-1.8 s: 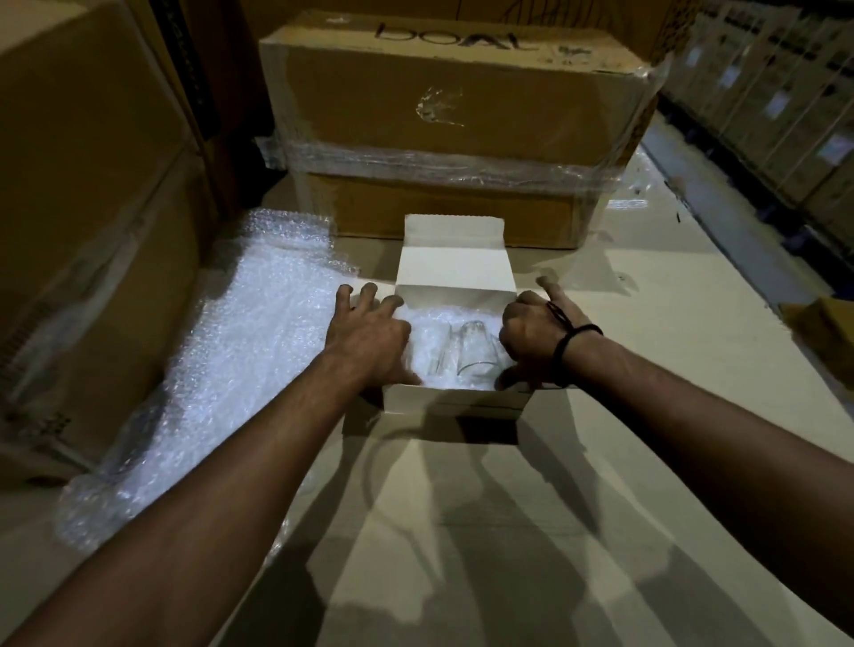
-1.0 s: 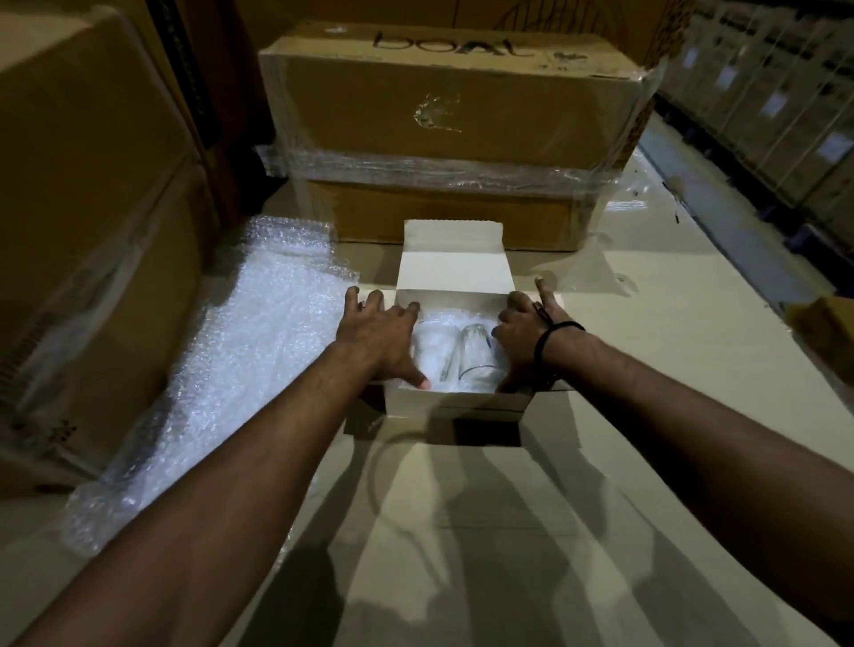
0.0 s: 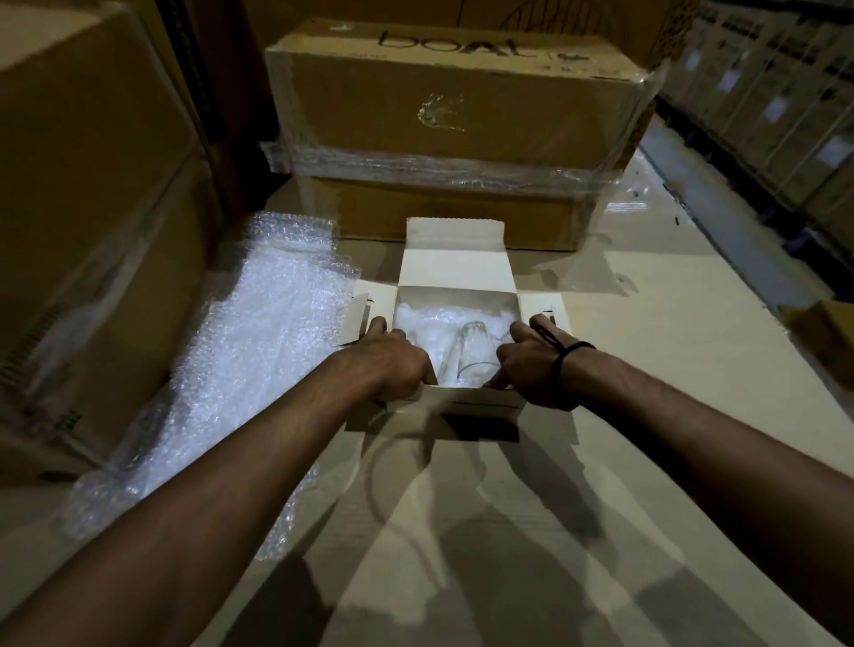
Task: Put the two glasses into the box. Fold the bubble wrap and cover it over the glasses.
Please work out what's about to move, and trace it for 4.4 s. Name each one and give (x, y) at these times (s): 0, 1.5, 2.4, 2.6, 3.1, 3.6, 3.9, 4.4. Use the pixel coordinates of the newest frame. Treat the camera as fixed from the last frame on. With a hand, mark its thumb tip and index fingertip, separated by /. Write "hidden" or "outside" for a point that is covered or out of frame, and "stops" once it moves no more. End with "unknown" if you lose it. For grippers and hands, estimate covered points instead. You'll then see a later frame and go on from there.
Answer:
small bubble wrap sheet: hidden hidden hidden hidden (256, 396) (261, 421) (249, 425) (265, 395)
left hand: (406, 373)/(439, 384) (264, 406)/(266, 376) (245, 411)/(227, 400) (208, 393)/(210, 393) (218, 395)/(217, 390) (221, 406)/(214, 410) (218, 432)/(213, 401) (209, 427)/(202, 398)
right hand: (510, 373)/(475, 380) (410, 352)/(404, 336) (282, 427)/(303, 385) (277, 443)/(292, 399) (281, 440)/(293, 400) (300, 429)/(302, 387) (248, 465)/(259, 393) (288, 342)/(275, 359)

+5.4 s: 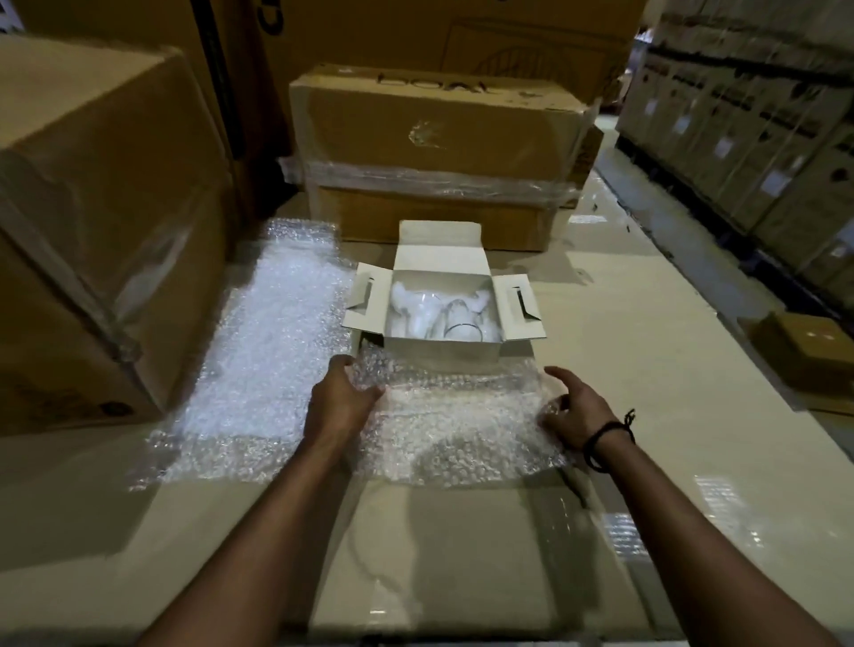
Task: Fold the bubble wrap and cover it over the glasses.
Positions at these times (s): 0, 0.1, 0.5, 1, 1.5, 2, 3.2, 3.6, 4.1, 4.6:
small bubble wrap sheet: (451, 420) (455, 430) (445, 432) (471, 435) (469, 440) (408, 432) (438, 441) (460, 419) (454, 429) (447, 434)
left hand: (385, 383)/(355, 356) (387, 391)/(352, 351) (363, 407)/(352, 376) (432, 435)/(425, 397) (438, 444)/(421, 395) (369, 418)/(370, 396) (428, 413)/(437, 381) (417, 396)/(434, 351) (388, 438)/(401, 426) (427, 437)/(435, 403)
right hand: (543, 416)/(545, 371) (550, 416)/(543, 379) (478, 441)/(479, 396) (542, 398)/(574, 381) (560, 385)/(559, 381) (391, 412)/(400, 375) (498, 433)/(492, 432) (515, 384)/(493, 367) (519, 464)/(512, 446) (470, 454)/(466, 410)

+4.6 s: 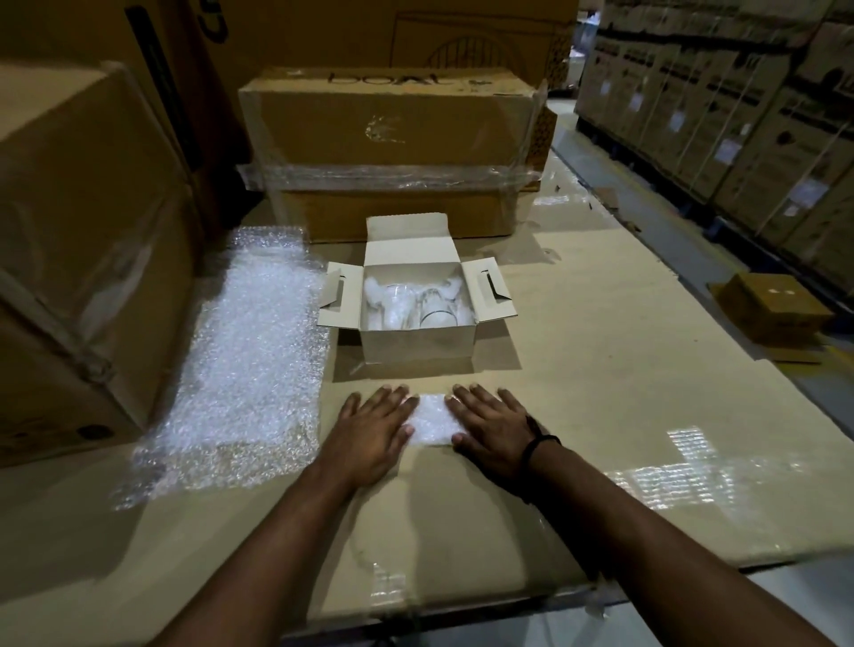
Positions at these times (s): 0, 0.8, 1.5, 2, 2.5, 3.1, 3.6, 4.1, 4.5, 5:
small bubble wrap sheet: (431, 419) (446, 375) (459, 296) stops
left hand: (410, 423)/(417, 391) (396, 389)/(397, 375) (457, 317)/(460, 311) (462, 322)/(461, 330) (458, 334)/(464, 329) (466, 318)/(454, 332) (480, 321)/(466, 324) (490, 325)/(471, 326) (484, 317)/(465, 324) (435, 314)/(432, 312)
right hand: (454, 434)/(448, 394) (504, 364)/(487, 357) (462, 259)/(446, 264) (449, 288)/(444, 280) (456, 292)/(456, 289) (451, 293)/(446, 293) (457, 303)/(460, 291) (454, 280)/(442, 283) (457, 306)/(462, 295) (460, 322)/(467, 303)

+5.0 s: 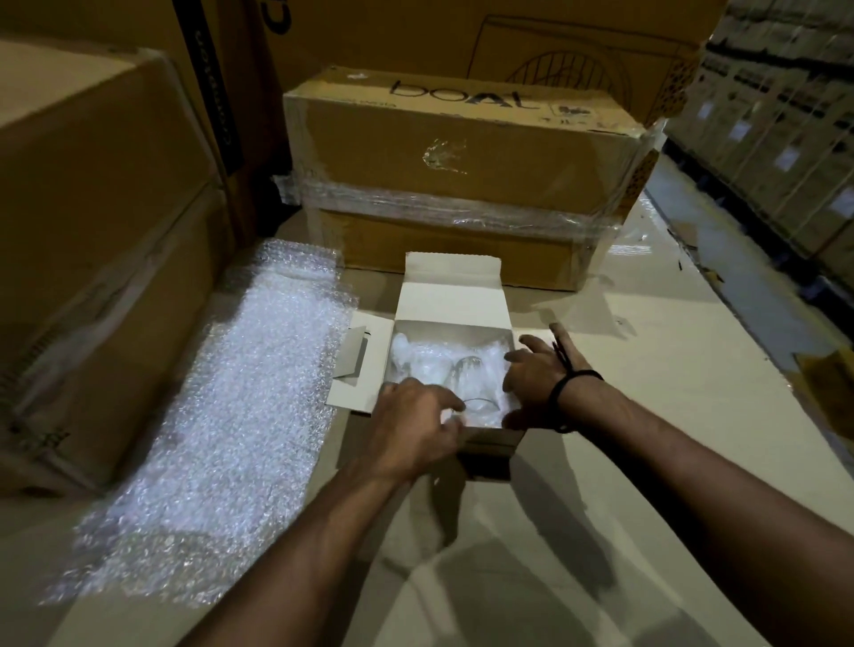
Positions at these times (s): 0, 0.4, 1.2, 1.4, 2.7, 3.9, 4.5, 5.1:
small bubble wrap sheet: hidden hidden hidden hidden hidden (263, 423) (379, 544) (415, 550)
left hand: (466, 412)/(464, 402) (452, 368)/(490, 345) (470, 367)/(495, 362) (472, 353)/(497, 333) (437, 407)/(414, 319) (226, 455)/(232, 457) (333, 552)/(348, 499) (338, 549)/(302, 513)
right hand: (497, 419)/(510, 389) (509, 406)/(499, 399) (524, 422)/(489, 413) (536, 411)/(496, 410) (489, 417)/(495, 373) (307, 433)/(309, 437) (450, 504)/(437, 510) (455, 541)/(464, 488)

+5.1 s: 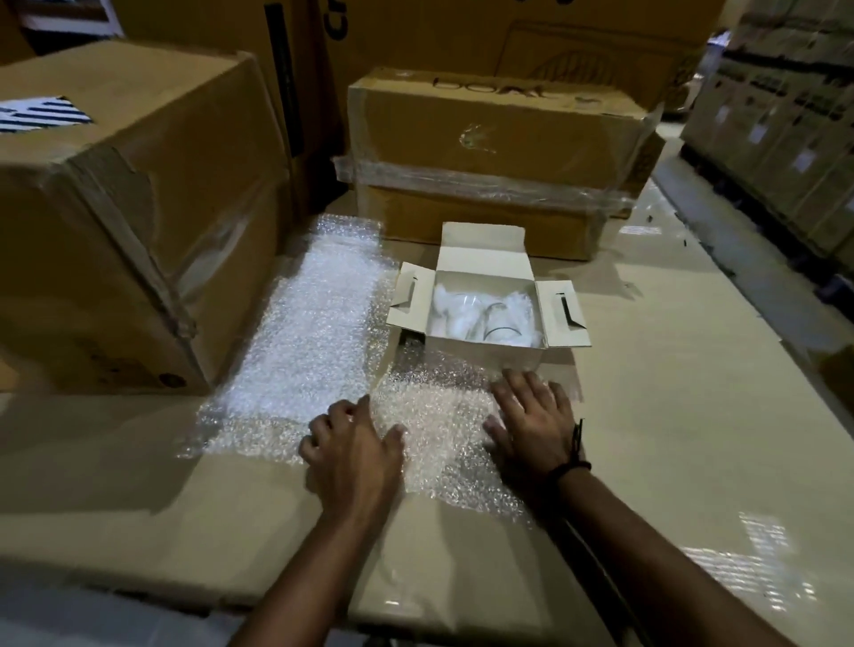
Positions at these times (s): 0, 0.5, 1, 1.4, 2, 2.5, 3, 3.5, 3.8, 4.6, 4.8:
small bubble wrap sheet: (456, 434) (465, 443) (513, 448) (531, 451) (496, 463) (475, 434) (487, 434) (482, 437) (458, 382) (442, 301) (445, 305)
left hand: (398, 429)/(368, 404) (389, 436)/(395, 431) (477, 465)/(475, 424) (522, 485)/(514, 435) (457, 443)/(461, 440) (412, 442)/(428, 424) (455, 438)/(459, 438) (443, 434)/(447, 405) (411, 352)/(425, 332) (437, 269)/(451, 267) (442, 276)/(458, 277)
right hand: (488, 428)/(494, 394) (485, 421)/(488, 402) (506, 393)/(517, 351) (557, 413)/(574, 375) (530, 412)/(488, 361) (529, 417)/(521, 396) (518, 439)/(498, 401) (532, 462)/(531, 435) (501, 427)/(493, 389) (456, 335)/(436, 330) (451, 337)/(436, 335)

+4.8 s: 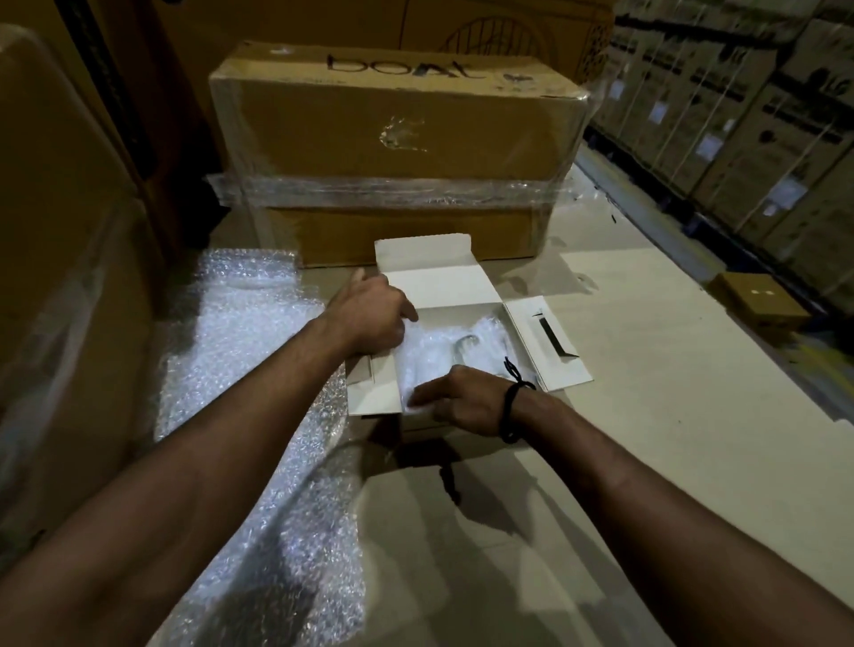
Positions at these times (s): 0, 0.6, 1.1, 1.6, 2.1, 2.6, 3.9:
small bubble wrap sheet: (412, 360) (411, 361) (408, 375) (415, 381) (417, 361) (418, 365) (416, 373)
left hand: (399, 321)/(416, 316) (407, 328)/(405, 333) (414, 348)/(416, 328) (421, 357)/(399, 350) (414, 385)/(416, 389) (459, 374)/(431, 402) (384, 485)/(387, 450)
right hand: (434, 406)/(411, 402) (419, 399)/(404, 400) (443, 409)/(416, 404) (437, 389)/(421, 393) (443, 333)/(431, 333) (397, 352)/(398, 336) (390, 351)/(393, 318)

